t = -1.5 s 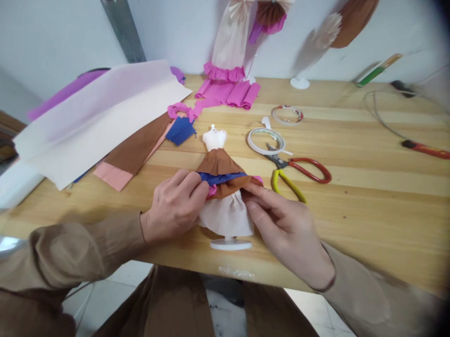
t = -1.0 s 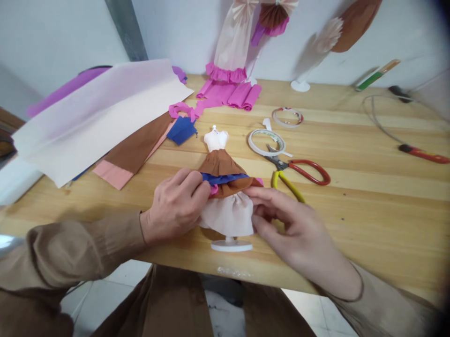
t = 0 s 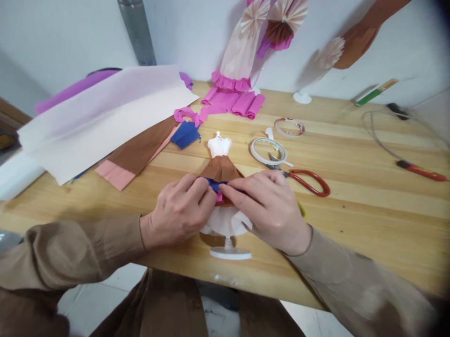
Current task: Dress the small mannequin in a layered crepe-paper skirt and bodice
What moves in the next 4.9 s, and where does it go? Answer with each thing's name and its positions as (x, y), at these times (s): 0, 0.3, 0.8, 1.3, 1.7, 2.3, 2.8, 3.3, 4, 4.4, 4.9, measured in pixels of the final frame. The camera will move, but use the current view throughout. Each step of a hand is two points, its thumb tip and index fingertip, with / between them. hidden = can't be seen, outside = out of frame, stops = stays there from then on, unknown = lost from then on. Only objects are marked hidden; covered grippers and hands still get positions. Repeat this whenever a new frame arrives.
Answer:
left hand: (210, 192)/(206, 199) (203, 199)/(216, 187) (207, 195)/(216, 191) (204, 196)/(213, 192) (189, 192)/(203, 188) (188, 193)/(204, 182) (192, 197)/(206, 192) (211, 201)/(221, 191) (214, 211)/(222, 203) (215, 212)/(222, 207) (219, 234)/(223, 235)
right hand: (235, 195)/(223, 189) (236, 195)/(226, 192) (234, 198)/(220, 191) (227, 201)/(216, 195) (231, 199)/(218, 197) (230, 198)/(220, 195) (240, 197)/(230, 193) (239, 203)/(232, 202) (250, 223)/(238, 219) (261, 223)/(246, 220) (265, 246)/(249, 229)

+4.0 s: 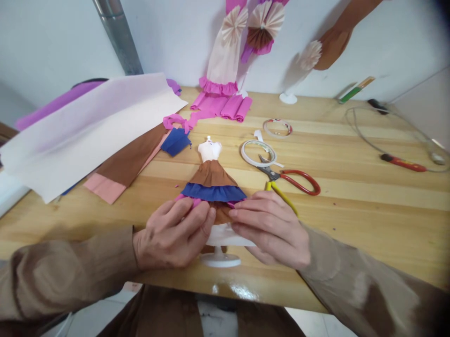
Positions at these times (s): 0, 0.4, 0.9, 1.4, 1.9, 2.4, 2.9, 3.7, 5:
small white mannequin in a brown, blue, pink and white layered skirt: (214, 198) (214, 198) (214, 202) (211, 213) (211, 213) (212, 213) (211, 212) (210, 210) (210, 208)
left hand: (206, 222)/(214, 213) (206, 223)/(214, 216) (212, 246)/(216, 246) (209, 241)/(218, 240) (207, 239)/(213, 242) (208, 239)/(214, 242) (208, 238)/(212, 244) (209, 226)/(211, 236) (209, 222)/(216, 228)
right hand: (242, 232)/(230, 228) (253, 231)/(238, 229) (257, 256)/(242, 237) (254, 224)/(241, 222) (238, 230)/(228, 234) (234, 227)/(227, 225) (226, 221)/(216, 201) (232, 213)/(216, 214) (221, 203)/(220, 212)

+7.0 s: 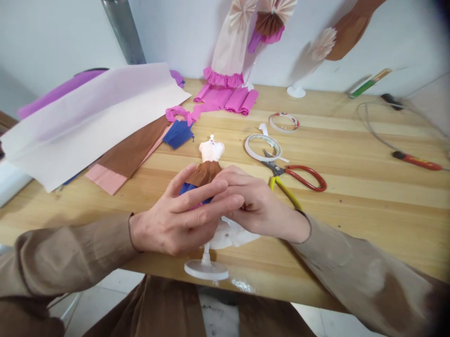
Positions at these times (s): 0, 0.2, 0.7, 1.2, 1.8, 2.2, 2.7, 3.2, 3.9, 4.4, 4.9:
left hand: (212, 215)/(221, 221) (211, 216)/(215, 223) (209, 215)/(212, 226) (206, 218)/(214, 225) (202, 211)/(212, 223) (203, 206)/(211, 215) (204, 205)/(208, 209) (206, 210)/(210, 217) (206, 204)/(207, 208) (204, 199)/(205, 203) (207, 200)/(209, 199)
right hand: (216, 203)/(214, 210) (214, 205)/(214, 212) (215, 193)/(214, 202) (215, 193)/(215, 201) (213, 191)/(208, 200) (210, 191)/(209, 198) (212, 189)/(209, 197) (210, 198)/(200, 201) (203, 186)/(198, 193) (202, 188)/(197, 194) (218, 197)/(213, 199)

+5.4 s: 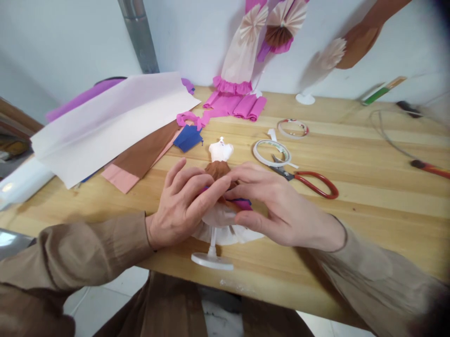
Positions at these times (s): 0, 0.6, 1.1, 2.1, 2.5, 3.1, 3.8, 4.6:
left hand: (212, 196)/(224, 186) (208, 198)/(205, 209) (211, 201)/(210, 204) (192, 200)/(198, 206) (178, 206)/(196, 196) (175, 197)/(186, 201) (194, 195)/(198, 192) (187, 202)/(198, 195)
right hand: (228, 220)/(222, 207) (226, 201)/(230, 213) (231, 195)/(224, 199) (225, 200)/(230, 214) (228, 214)/(223, 219) (224, 217)/(219, 221) (223, 220)/(215, 217) (220, 221)/(215, 220)

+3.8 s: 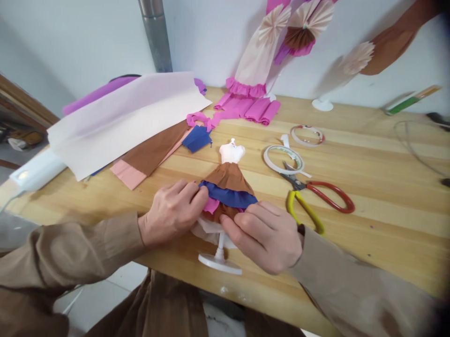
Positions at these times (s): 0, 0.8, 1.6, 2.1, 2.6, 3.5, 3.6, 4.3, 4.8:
left hand: (201, 196)/(205, 194) (194, 203)/(206, 197) (205, 220)/(208, 220) (213, 222)/(216, 218) (210, 215)/(213, 216) (220, 239)/(218, 235) (221, 245)/(220, 241) (225, 247)/(224, 246) (231, 238)/(237, 228)
right hand: (231, 225)/(222, 222) (227, 226)/(222, 224) (226, 233)/(228, 237) (232, 235)/(227, 238) (243, 231)/(244, 234) (251, 250)/(250, 238) (248, 246)/(247, 232) (242, 244)/(244, 231) (255, 251)/(255, 249)

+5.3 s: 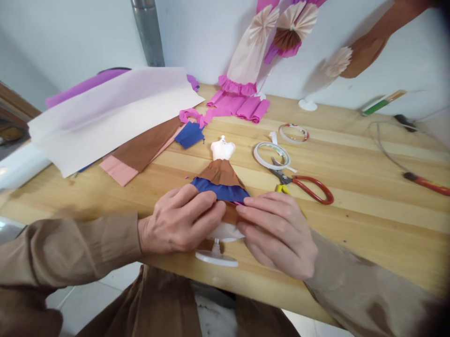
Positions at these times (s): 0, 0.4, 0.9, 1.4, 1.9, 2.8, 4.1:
small white mannequin in a brown, blue, pink and white layered skirt: (220, 197) (220, 197) (220, 197) (221, 197) (219, 197) (219, 197) (223, 206)
left hand: (213, 212)/(220, 208) (206, 207)/(214, 203) (217, 234)/(214, 233) (219, 244)/(216, 234) (183, 231)/(188, 197) (198, 211)/(208, 198) (216, 147)/(207, 167)
right hand: (241, 225)/(238, 230) (244, 230)/(241, 236) (239, 227)/(232, 230) (242, 235)/(229, 234) (237, 228)/(230, 225) (235, 218)/(225, 218) (315, 155)/(311, 143)

